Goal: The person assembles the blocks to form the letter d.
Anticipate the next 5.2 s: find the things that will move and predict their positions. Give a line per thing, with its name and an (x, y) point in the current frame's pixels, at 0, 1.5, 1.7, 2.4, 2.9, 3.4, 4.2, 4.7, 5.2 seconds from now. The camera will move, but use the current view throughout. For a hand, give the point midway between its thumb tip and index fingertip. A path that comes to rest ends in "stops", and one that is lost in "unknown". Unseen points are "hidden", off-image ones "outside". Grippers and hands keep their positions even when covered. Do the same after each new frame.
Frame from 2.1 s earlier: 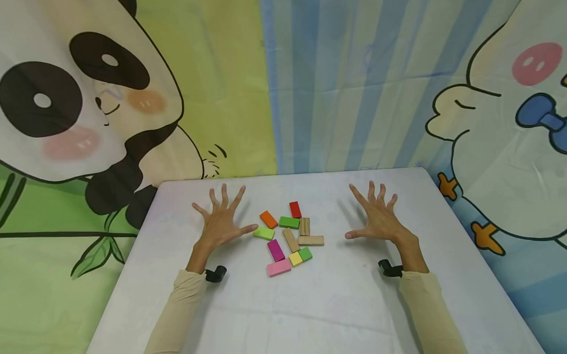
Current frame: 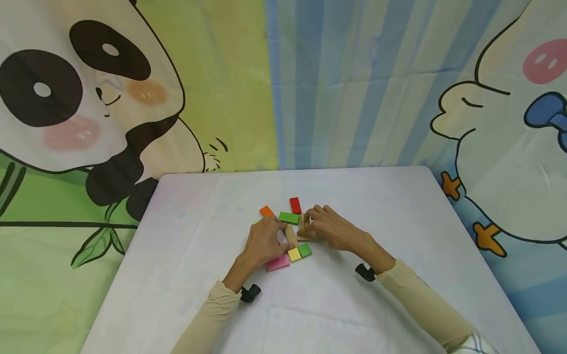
long plain wooden block: (306, 237) (344, 251) (345, 251) (322, 269) (318, 286) (345, 273) (354, 263) (354, 256) (353, 250)
long plain wooden block: (291, 236) (306, 244) (313, 240) (314, 231) (331, 231) (343, 220) (346, 215) stops
short grooved wooden block: (303, 221) (308, 221) (310, 220) (312, 214) stops
small green square block: (305, 251) (317, 252) (324, 250) (308, 254) (301, 254) stops
small yellow square block: (294, 255) (294, 255) (294, 255) (294, 255) (291, 277) (289, 272) stops
left hand: (288, 237) (305, 244) (309, 244) (310, 235) (326, 235) (340, 221) (342, 213) stops
right hand: (308, 236) (342, 252) (343, 252) (318, 271) (315, 289) (343, 277) (353, 265) (354, 260) (352, 256)

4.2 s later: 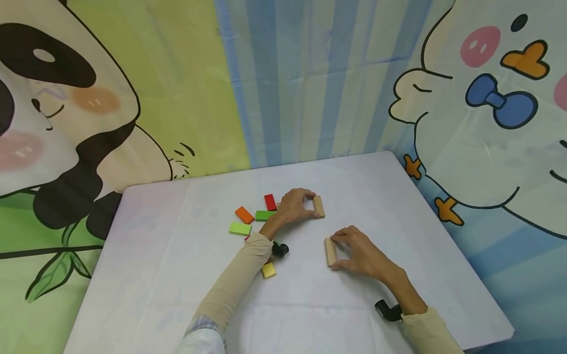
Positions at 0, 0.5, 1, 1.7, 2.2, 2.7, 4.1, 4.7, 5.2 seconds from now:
long plain wooden block: (330, 252) (330, 245) (328, 240) (325, 233) (324, 230) (323, 229) (324, 229) (326, 233) (328, 238)
left hand: (316, 205) (315, 203) (315, 202) (316, 202) (316, 202) (315, 202) (289, 187) (280, 193) (281, 203)
right hand: (329, 254) (330, 249) (327, 245) (325, 239) (324, 236) (323, 234) (319, 220) (320, 225) (322, 230)

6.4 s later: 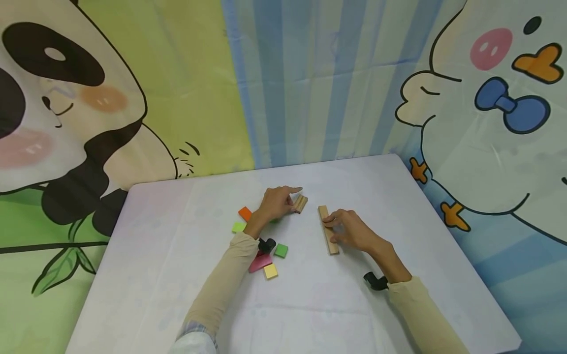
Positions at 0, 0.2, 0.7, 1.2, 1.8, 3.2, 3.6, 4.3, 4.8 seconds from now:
short grooved wooden block: (299, 204) (302, 204) (307, 197) (311, 195) (318, 198) (321, 203) stops
left hand: (297, 199) (300, 200) (304, 196) (306, 192) (313, 195) (318, 202) (310, 196) (271, 199) (271, 200)

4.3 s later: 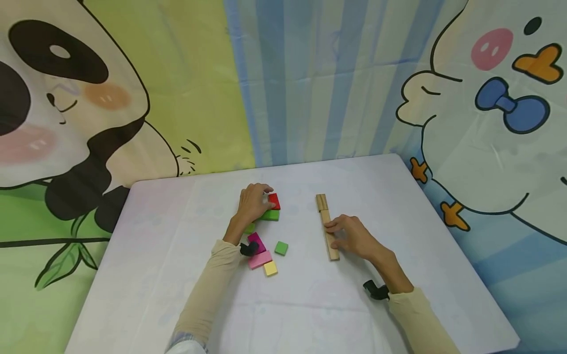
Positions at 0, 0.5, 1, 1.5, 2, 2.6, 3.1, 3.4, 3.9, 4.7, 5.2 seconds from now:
red block: (274, 201) (276, 200) (287, 195) (300, 192) (304, 189) (310, 186) (313, 186) (316, 187) stops
left hand: (272, 197) (272, 198) (283, 193) (296, 189) (300, 187) (306, 184) (310, 183) (312, 184) stops

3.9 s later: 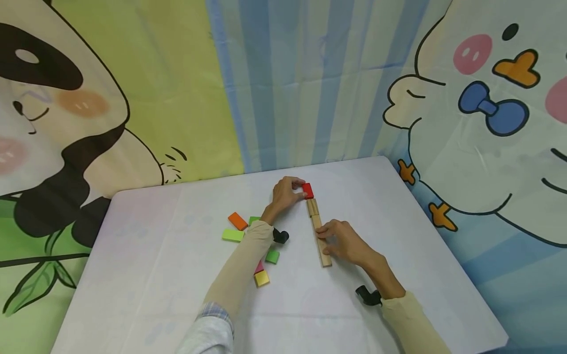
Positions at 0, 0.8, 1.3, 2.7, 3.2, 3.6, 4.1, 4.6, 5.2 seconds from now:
green rectangular block: (254, 219) (254, 219) (254, 219) (254, 219) (254, 219) (254, 219) (258, 221) (261, 221) (269, 218)
left hand: (304, 188) (304, 190) (305, 190) (297, 184) (276, 194) (257, 216) (250, 222) (254, 221) (261, 220)

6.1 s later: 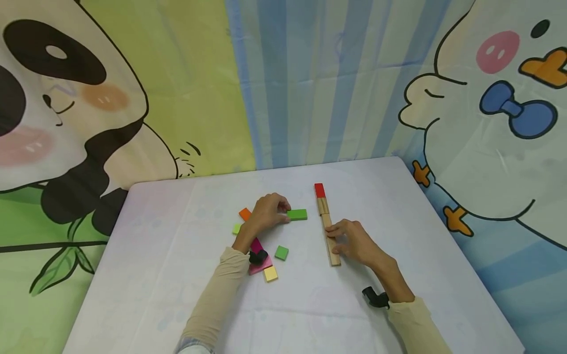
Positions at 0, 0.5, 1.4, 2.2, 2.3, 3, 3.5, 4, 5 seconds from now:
green rectangular block: (297, 214) (301, 213) (309, 211) stops
orange block: (245, 213) (245, 213) (245, 213) (245, 213) (245, 213) (245, 213) (250, 215) (271, 214) (275, 260)
small green square block: (281, 253) (281, 253) (281, 253) (281, 253) (281, 253) (281, 253) (281, 253) (281, 253) (264, 257)
left hand: (287, 216) (292, 214) (299, 213) (299, 211) (296, 210) (245, 211) (245, 216) (266, 216) (269, 262)

